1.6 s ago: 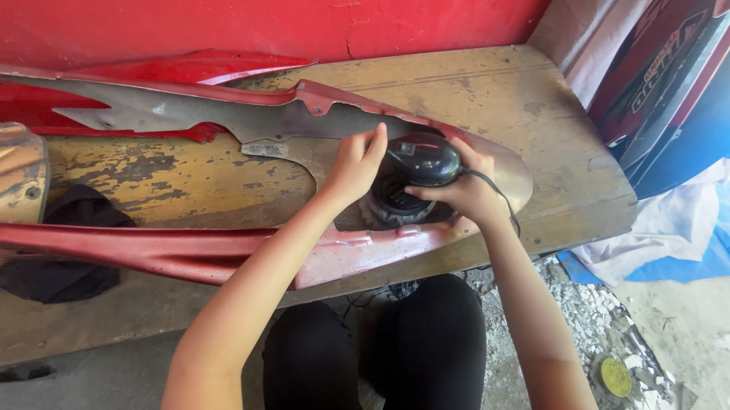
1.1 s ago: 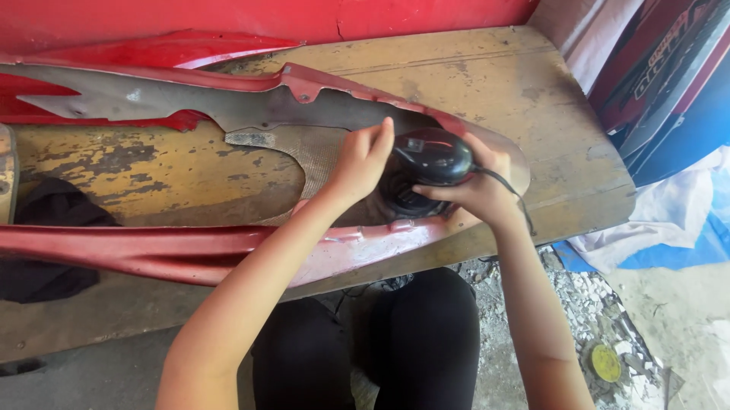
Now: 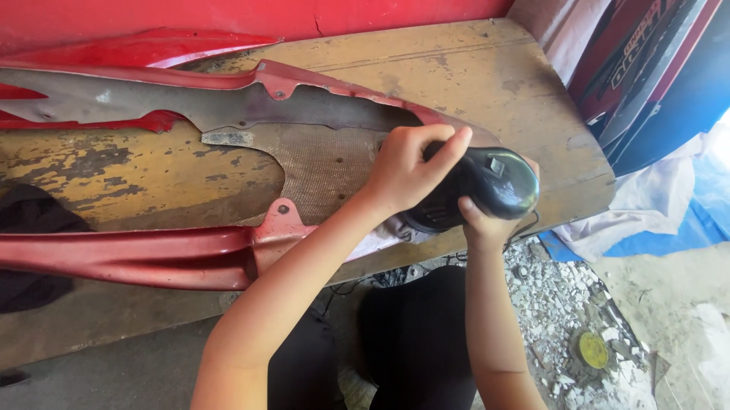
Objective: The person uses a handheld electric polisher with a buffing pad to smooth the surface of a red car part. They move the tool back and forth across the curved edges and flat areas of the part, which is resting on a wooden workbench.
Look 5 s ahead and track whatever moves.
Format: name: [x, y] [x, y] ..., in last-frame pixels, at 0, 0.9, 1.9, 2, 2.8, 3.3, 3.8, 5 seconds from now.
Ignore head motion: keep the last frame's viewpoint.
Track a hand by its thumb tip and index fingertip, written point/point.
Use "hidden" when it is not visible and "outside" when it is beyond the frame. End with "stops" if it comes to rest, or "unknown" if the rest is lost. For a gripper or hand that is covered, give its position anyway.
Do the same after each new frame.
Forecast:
black electric polisher with buffing pad: [473, 186] [465, 218] [473, 226] [466, 228] [477, 240] [462, 240] [433, 235] [425, 249]
left hand: [466, 138]/[449, 156] [447, 176]/[443, 183] [455, 190]/[455, 192] [449, 192]/[439, 201] [454, 216]/[451, 211] [441, 215]/[427, 221] [404, 202]/[386, 217] [387, 226]/[376, 237]
right hand: [464, 200]/[510, 159] [454, 238]/[500, 188] [459, 247]/[515, 194] [449, 249]/[506, 194] [463, 261]/[515, 205] [453, 262]/[504, 201] [423, 260]/[476, 194] [416, 273]/[471, 204]

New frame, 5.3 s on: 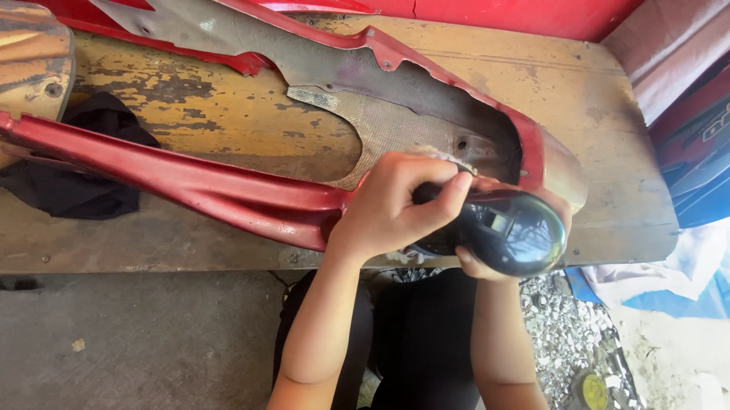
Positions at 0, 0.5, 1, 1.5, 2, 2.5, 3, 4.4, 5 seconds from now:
black electric polisher with buffing pad: [487, 227] [478, 230] [476, 223] [462, 209] [476, 220] [470, 235] [440, 232] [461, 230] [426, 216]
left hand: [471, 184]/[458, 196] [471, 197]/[452, 206] [453, 188]/[437, 200] [422, 172]/[414, 182] [441, 189]/[427, 202] [437, 201]/[422, 212] [397, 199]/[382, 215] [413, 204]/[401, 210] [364, 180]/[367, 193]
right hand: [460, 251]/[533, 193] [454, 260]/[518, 199] [447, 253]/[501, 188] [434, 238]/[498, 168] [450, 250]/[494, 175] [442, 256]/[507, 188] [413, 255]/[478, 183] [433, 260]/[498, 188] [401, 249]/[466, 171]

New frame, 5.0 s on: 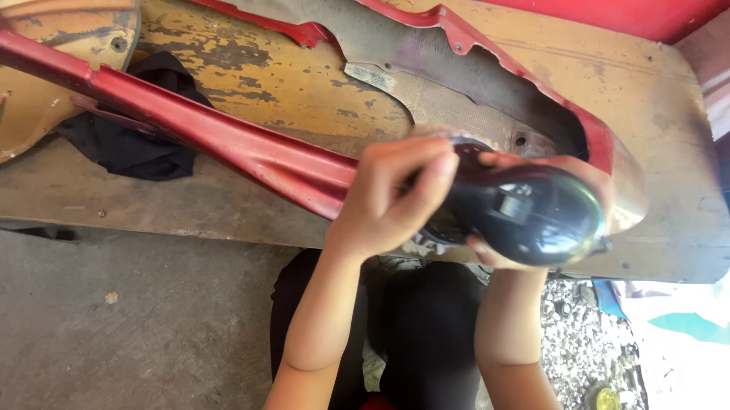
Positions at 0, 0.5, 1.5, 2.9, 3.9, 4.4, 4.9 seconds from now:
black electric polisher with buffing pad: [504, 207] [489, 193] [419, 192] [381, 183] [366, 187] [365, 186] [343, 171]
left hand: [451, 160]/[443, 175] [417, 140]/[407, 173] [316, 157]/[347, 185] [272, 157]/[310, 182] [253, 189]/[303, 189] [260, 181]/[301, 184] [238, 139]/[280, 152]
right hand: [466, 238]/[548, 165] [450, 224]/[538, 143] [387, 228]/[433, 144] [404, 184]/[418, 133] [399, 159]/[397, 140] [372, 185]/[400, 138] [327, 213]/[365, 124]

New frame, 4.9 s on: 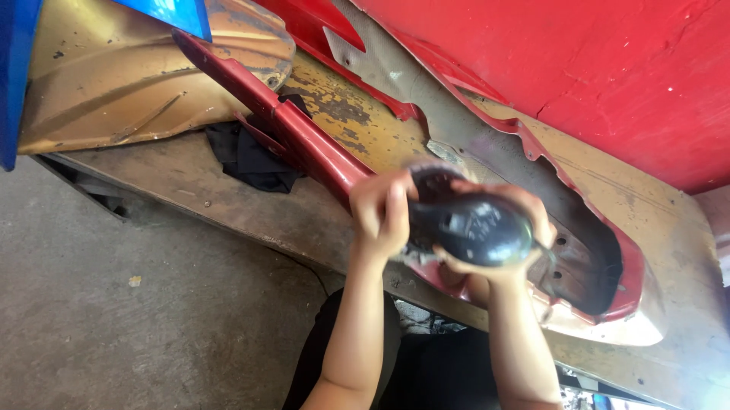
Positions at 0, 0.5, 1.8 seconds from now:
black electric polisher with buffing pad: [462, 223] [475, 226] [429, 205]
left hand: [401, 180]/[408, 197] [420, 177]/[421, 198] [363, 186]/[382, 193]
right hand: [435, 252]/[488, 195] [430, 246]/[477, 198] [409, 220]/[454, 176]

